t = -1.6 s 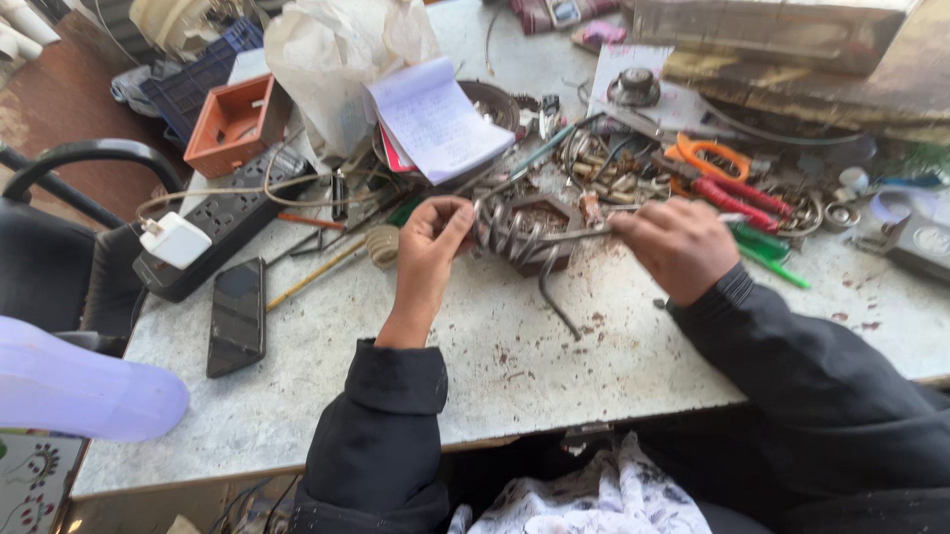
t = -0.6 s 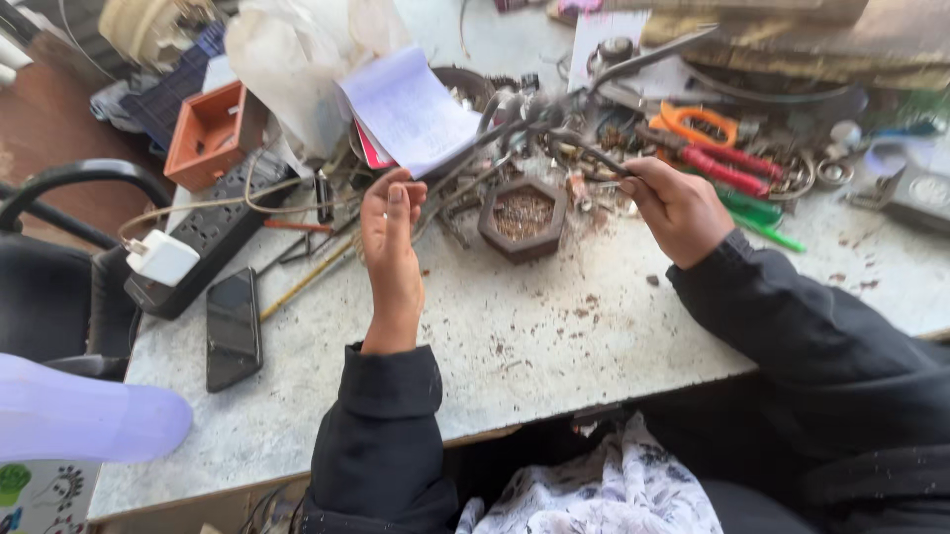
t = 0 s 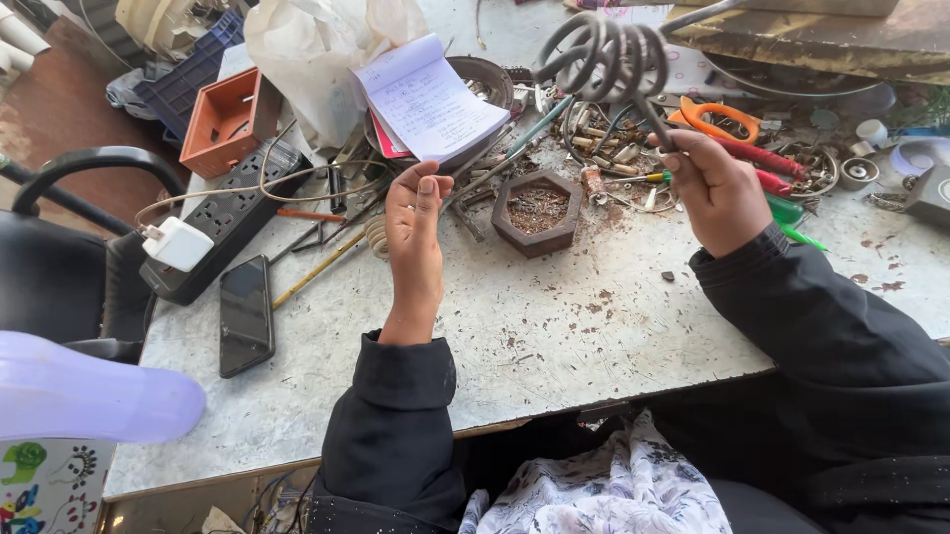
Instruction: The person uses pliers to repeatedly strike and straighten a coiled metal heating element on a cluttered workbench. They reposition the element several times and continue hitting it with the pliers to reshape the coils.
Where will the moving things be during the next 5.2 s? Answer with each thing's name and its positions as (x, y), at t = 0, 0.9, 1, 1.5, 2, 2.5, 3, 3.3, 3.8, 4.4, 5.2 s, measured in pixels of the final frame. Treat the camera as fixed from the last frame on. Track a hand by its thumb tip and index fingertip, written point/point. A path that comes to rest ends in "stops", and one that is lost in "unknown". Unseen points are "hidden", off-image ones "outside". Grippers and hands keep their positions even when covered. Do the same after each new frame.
dark grey coiled heating element: (609, 59) (546, 164) (552, 123) (542, 136) (511, 187) (488, 201) (363, 174) (370, 170) (453, 173) (492, 179) (363, 197)
left hand: (426, 182)/(433, 167) (433, 184)/(438, 166) (431, 183)/(434, 164) (520, 231)/(500, 168) (497, 235)/(518, 178) (524, 247)/(505, 182) (376, 194)/(400, 156) (357, 184)/(394, 146) (418, 178)/(457, 172) (441, 185)/(478, 185) (375, 188)/(382, 181)
right hand: (671, 163)/(661, 141) (628, 211)/(618, 194) (635, 191)/(628, 172) (625, 239)/(593, 233) (610, 260)/(579, 269) (605, 270)/(580, 253) (659, 206)/(634, 214) (657, 229)/(645, 216) (677, 263)/(673, 243) (679, 295)/(679, 262) (652, 203)/(663, 185)

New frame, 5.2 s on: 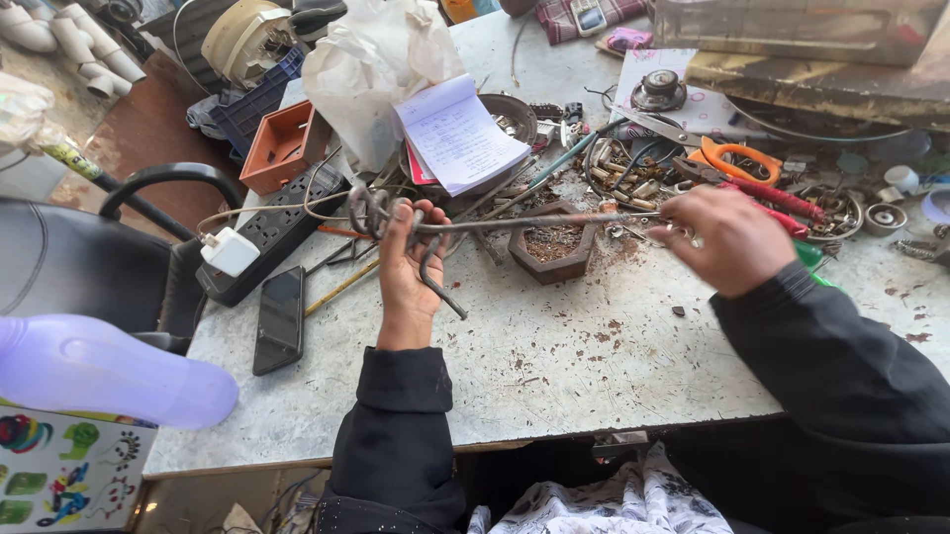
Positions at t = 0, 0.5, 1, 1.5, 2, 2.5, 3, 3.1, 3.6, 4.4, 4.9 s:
dark grey coiled heating element: (389, 220) (337, 220) (315, 225) (290, 235) (315, 222) (329, 223) (341, 225) (344, 223) (347, 231) (341, 248) (362, 255)
red-handled pliers: (747, 194) (731, 180) (757, 153) (666, 145) (607, 230) (612, 212) (606, 220) (607, 221) (604, 223) (608, 219) (621, 226)
left hand: (400, 211)/(407, 205) (345, 209)/(358, 200) (318, 212)/(334, 204) (286, 224)/(302, 213) (315, 212)/(329, 200) (329, 213)/(342, 202) (343, 215)/(357, 200) (348, 216)/(360, 200) (365, 224)/(358, 201) (373, 237)/(352, 207) (393, 250)/(359, 216)
right hand: (655, 235)/(667, 219) (734, 203)/(735, 175) (783, 161)/(768, 143) (652, 178)/(632, 163) (598, 247)/(587, 223) (595, 244)/(586, 216) (591, 244)/(583, 221) (591, 243)/(583, 220) (596, 235)/(579, 208) (596, 235)/(587, 215) (597, 238)/(576, 219)

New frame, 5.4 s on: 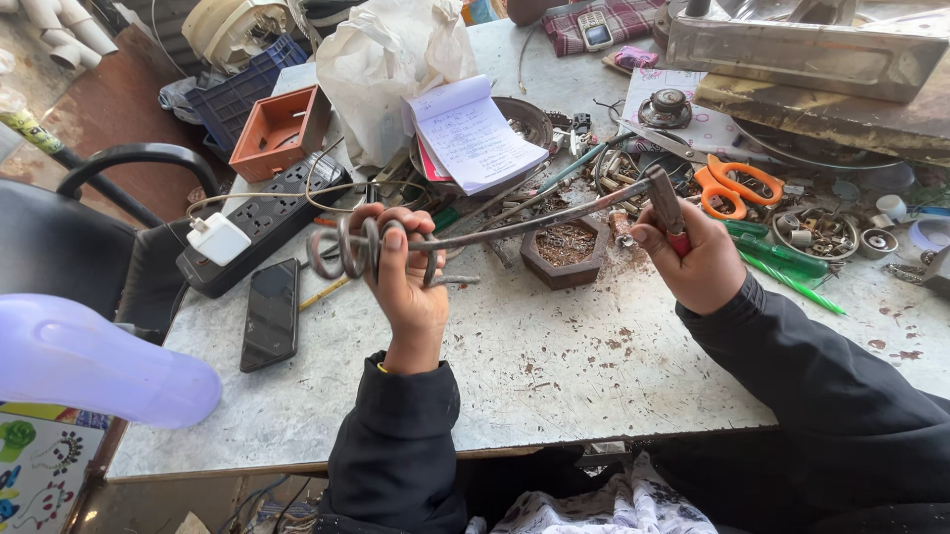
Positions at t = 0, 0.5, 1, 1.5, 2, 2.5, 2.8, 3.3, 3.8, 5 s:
dark grey coiled heating element: (368, 248) (401, 204) (432, 220) (452, 235) (484, 236) (503, 240) (498, 241) (486, 238) (523, 258) (475, 260)
red-handled pliers: (672, 223) (675, 200) (673, 210) (702, 187) (742, 170) (747, 161) (717, 175) (721, 167) (769, 162) (720, 199)
left hand: (395, 234)/(376, 209) (427, 237)/(348, 186) (471, 218)/(391, 175) (480, 239)/(434, 210) (505, 255)/(477, 208) (524, 274)/(516, 233) (519, 275)/(502, 229) (504, 267)/(498, 235) (549, 293)/(534, 248) (494, 274)/(476, 234)
right hand: (636, 234)/(645, 228) (647, 214)/(653, 213) (643, 227)/(646, 227) (668, 207)/(679, 203) (702, 175)/(719, 173) (713, 162)/(734, 163) (686, 190)/(691, 185) (695, 183)/(688, 178) (739, 170)/(733, 164) (693, 203)/(695, 184)

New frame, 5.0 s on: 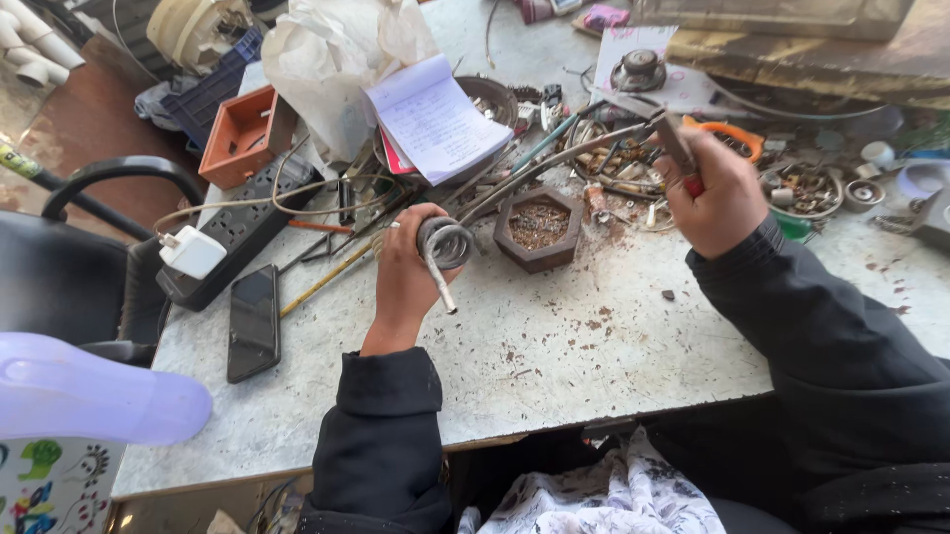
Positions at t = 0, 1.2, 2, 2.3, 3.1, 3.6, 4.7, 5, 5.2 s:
dark grey coiled heating element: (444, 245) (437, 248) (436, 239) (447, 237) (476, 269) (457, 247) (464, 264) (469, 266) (464, 249)
red-handled pliers: (681, 160) (712, 129) (711, 176) stops
left hand: (467, 257)/(441, 219) (442, 252)/(420, 223) (442, 241)/(424, 214) (472, 254)/(442, 220) (461, 236)/(504, 248) (444, 260)/(461, 217) (478, 286)/(469, 264) (482, 285)/(475, 269) (475, 277)/(474, 262)
right hand: (661, 165)/(662, 144) (695, 152)/(718, 90) (756, 148)/(763, 127) (728, 153)/(728, 134) (632, 201)/(649, 159) (672, 199)/(674, 181) (702, 174)/(715, 151) stops

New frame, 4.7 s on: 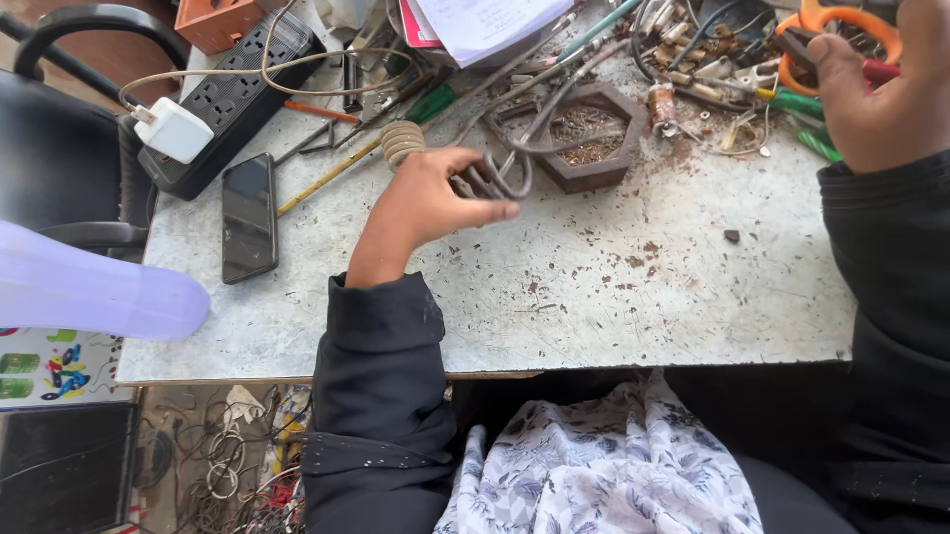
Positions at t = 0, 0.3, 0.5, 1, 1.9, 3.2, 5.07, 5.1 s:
dark grey coiled heating element: (493, 175) (500, 179) (495, 157) (506, 193) (520, 166) (550, 214) outside outside
left hand: (508, 206)/(500, 175) (513, 206)/(507, 181) (505, 195)/(506, 174) (503, 208)/(509, 188) (522, 195)/(530, 147) (471, 135)/(469, 114) unknown
right hand: (839, 70)/(872, 35) (841, 65)/(873, 30) (845, 71)/(868, 39) (834, 80)/(855, 47) (708, 149)/(716, 68) (684, 185)/(671, 150) outside outside

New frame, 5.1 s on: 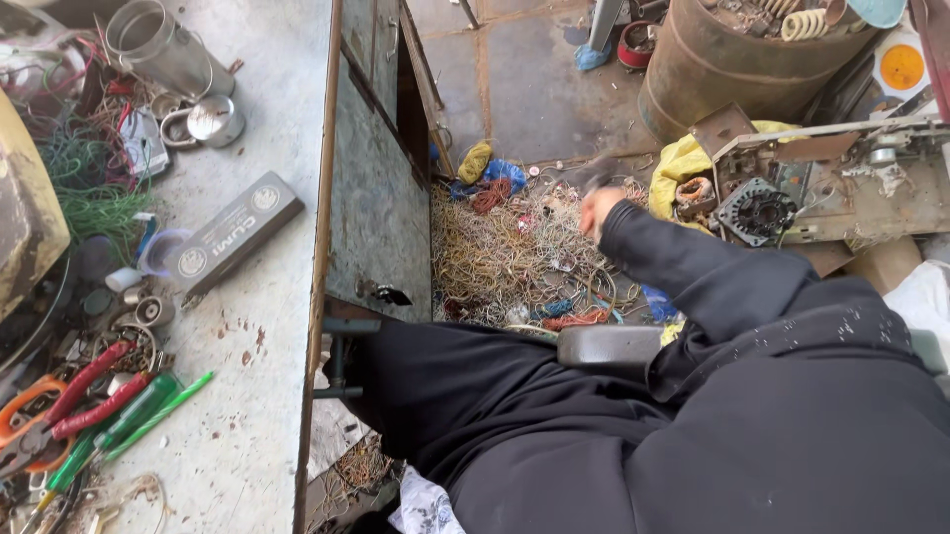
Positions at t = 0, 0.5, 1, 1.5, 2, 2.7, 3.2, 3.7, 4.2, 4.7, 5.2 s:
red-handled pliers: (64, 415) (64, 415) (64, 415) (64, 415) (97, 402) outside outside outside outside outside outside
right hand: (588, 219)/(593, 227) (564, 122)/(568, 118) (321, 264)/(307, 253) (169, 432)/(142, 434) (139, 377)/(110, 371) outside outside outside outside outside outside

